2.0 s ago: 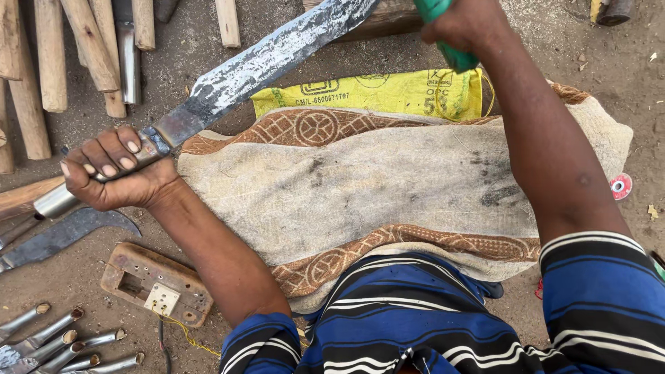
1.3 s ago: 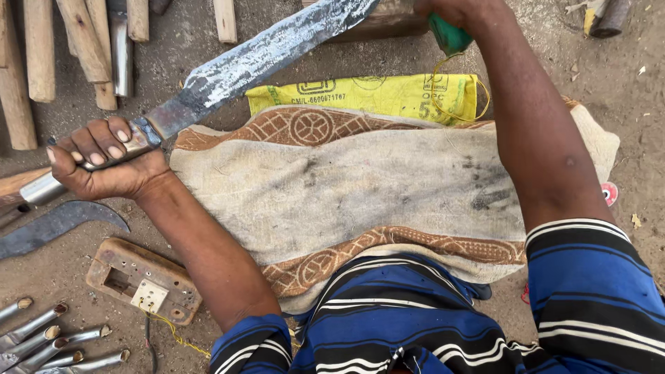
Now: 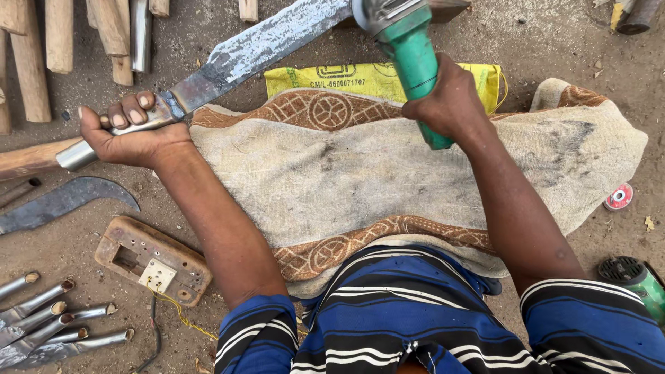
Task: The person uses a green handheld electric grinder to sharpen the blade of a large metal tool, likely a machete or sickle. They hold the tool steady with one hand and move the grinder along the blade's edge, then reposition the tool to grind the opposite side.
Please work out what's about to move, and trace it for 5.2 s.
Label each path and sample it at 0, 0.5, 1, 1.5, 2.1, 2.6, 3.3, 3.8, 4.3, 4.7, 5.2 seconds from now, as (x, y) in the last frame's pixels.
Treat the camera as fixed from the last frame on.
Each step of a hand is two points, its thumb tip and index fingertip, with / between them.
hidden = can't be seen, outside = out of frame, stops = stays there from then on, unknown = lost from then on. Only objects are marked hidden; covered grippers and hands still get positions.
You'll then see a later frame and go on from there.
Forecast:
green electric angle grinder: (412, 52) (394, 39) (316, 72) (457, 22) outside (498, 3) (484, 67) (489, 67) (478, 70) (476, 75) (456, 88)
long curved machete with metal handle: (260, 47) (259, 50) (244, 62) (264, 46) (346, 91) (360, 88) (358, 100) (355, 106) (317, 105) (277, 102) (262, 117)
left hand: (81, 110)/(107, 130) (97, 112)/(116, 128) (106, 112)/(121, 126) (87, 111)/(112, 127) (254, 245)/(275, 200) (321, 248)/(299, 236) (330, 258)/(312, 245) (330, 262)/(312, 247) (268, 234)/(252, 227) (250, 182)/(209, 184) (249, 180)/(212, 178)
right hand: (409, 113)/(429, 67) (394, 99)/(415, 54) (356, 130)/(361, 84) (445, 73)/(464, 26) (503, 17)/outside (480, 31)/outside (466, 46)/(481, 24) (468, 47)/(478, 35) (452, 46)/(467, 35) (453, 59)/(464, 42) (434, 73)/(438, 47)

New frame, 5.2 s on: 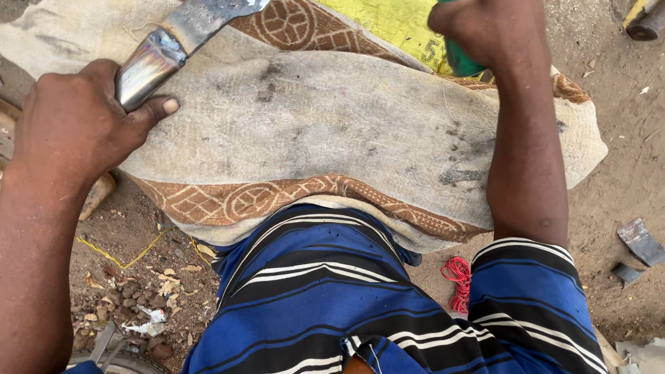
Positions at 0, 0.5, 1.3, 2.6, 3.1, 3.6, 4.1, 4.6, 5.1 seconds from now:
green electric angle grinder: (462, 55) (397, 39) (402, 28) (485, 44) (493, 38) (497, 40) (512, 33) outside (401, 1)
long curved machete with metal handle: (203, 16) (159, 52) (165, 54) outside outside outside outside outside outside
left hand: (173, 109)/(111, 92) (166, 112)/(102, 89) (169, 115)/(108, 97) (177, 114)/(114, 103) (176, 116)/(116, 107) (177, 114)/(117, 106) (181, 112)/(125, 103) (180, 115)/(121, 105) (174, 112)/(118, 99)
right hand: (445, 26)/outside (399, 87)/(411, 16) (398, 70)/(411, 0) (473, 7)/outside outside outside outside (446, 29)/outside (412, 68)/outside

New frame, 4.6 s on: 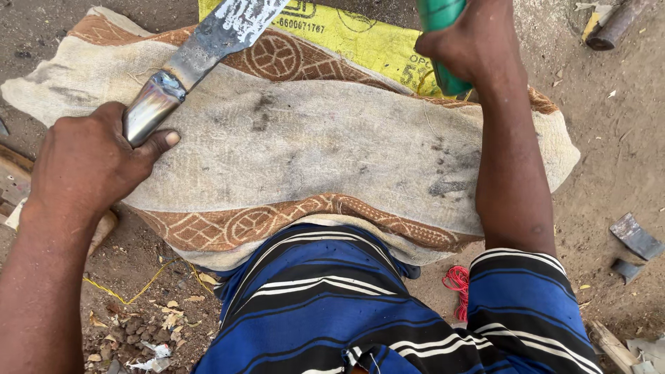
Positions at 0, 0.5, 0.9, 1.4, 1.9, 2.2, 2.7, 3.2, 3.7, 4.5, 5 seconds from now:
green electric angle grinder: (441, 12) (379, 23) (349, 44) outside (368, 13) outside (390, 9) outside outside (339, 19) outside
long curved machete with metal handle: (241, 21) (226, 22) (211, 26) (242, 14) (236, 13) (238, 8) (239, 2) outside outside (230, 23) outside
left hand: (177, 141)/(121, 135) (172, 138)/(118, 129) (168, 140)/(118, 131) (174, 143)/(131, 136) (169, 144)/(123, 136) (171, 144)/(122, 136) (172, 140)/(120, 133) (174, 140)/(173, 156) (161, 145)/(100, 133) (166, 144)/(117, 143) (180, 145)/(130, 140)
right hand: (424, 46)/outside (395, 83)/outside (375, 114)/(376, 39) (431, 54)/outside (390, 85)/(397, 5) (420, 42)/outside (403, 80)/(418, 3) (532, 2)/outside (453, 1)/outside (358, 103)/(367, 31) (440, 36)/outside

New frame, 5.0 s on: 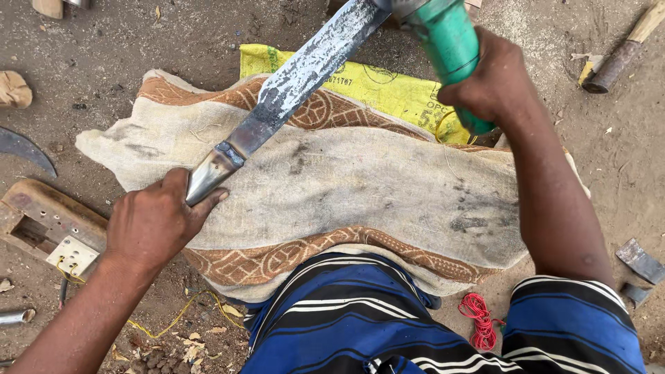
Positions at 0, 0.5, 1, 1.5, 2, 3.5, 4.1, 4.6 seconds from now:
green electric angle grinder: (445, 33) (439, 57) (432, 82) (411, 77) (476, 7) outside (474, 17) (477, 15)
long curved machete with metal handle: (310, 68) (325, 59) (312, 56) (313, 55) (332, 43) (336, 74) stops
left hand: (224, 196)/(182, 193) (221, 190)/(181, 182) (196, 170)/(169, 159) (204, 172)/(178, 161) (204, 189)/(192, 190) (242, 235)/(230, 216) (249, 229)/(230, 220) (242, 233)/(226, 220)

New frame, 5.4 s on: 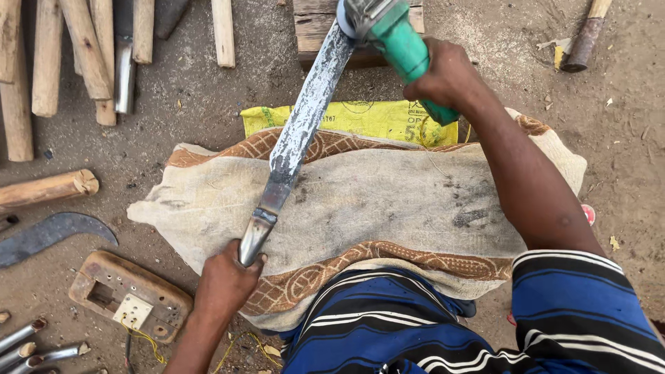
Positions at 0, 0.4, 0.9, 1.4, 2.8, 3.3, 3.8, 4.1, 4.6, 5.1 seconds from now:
green electric angle grinder: (399, 44) (386, 64) (378, 72) (348, 130) (354, 95) (389, 22) (459, 6) outside (477, 84) (453, 79)
long curved machete with metal handle: (306, 114) (297, 112) (291, 114) (270, 137) (286, 122) (301, 96) (296, 87) (258, 112) (79, 346) hidden
left hand: (261, 260)/(246, 250) (257, 256)/(245, 248) (253, 254)/(243, 247) (246, 251)/(238, 238) (227, 219)/(220, 205) (231, 218)/(221, 205) (243, 228)/(228, 216) (275, 271)/(276, 258) (99, 330)/(99, 334) (129, 347)/(126, 352)
right hand: (412, 92)/(422, 47) (404, 109)/(415, 62) (391, 132)/(400, 87) (378, 170)/(376, 126) (382, 145)/(378, 99) (397, 65)/(405, 12) (446, 59)/(452, 31) (477, 45)/(478, 21) (421, 64)/(421, 56) (429, 61)/(432, 58)

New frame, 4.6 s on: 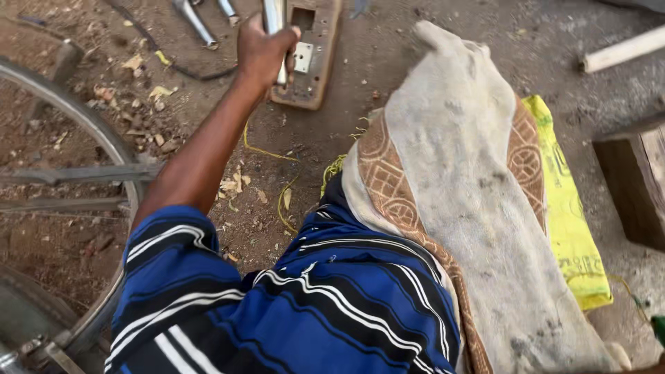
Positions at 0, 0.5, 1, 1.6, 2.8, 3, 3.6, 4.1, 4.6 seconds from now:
green electric angle grinder: (659, 328) (639, 297) (654, 288) outside outside outside outside outside outside
left hand: (295, 35)/(288, 35) (249, 59)/(241, 57) (253, 86)/(242, 81) (371, 85)/(356, 58) (436, 64)/(426, 21) (440, 63)/(427, 20) (442, 61)/(427, 19) (451, 222)/(486, 198) (441, 233)/(452, 226)
right hand: (662, 265)/outside (655, 268)/(655, 269) outside (662, 290)/outside (612, 262)/(658, 265) (610, 261)/(655, 265) (610, 259)/(657, 267) (623, 253)/(663, 260) outside

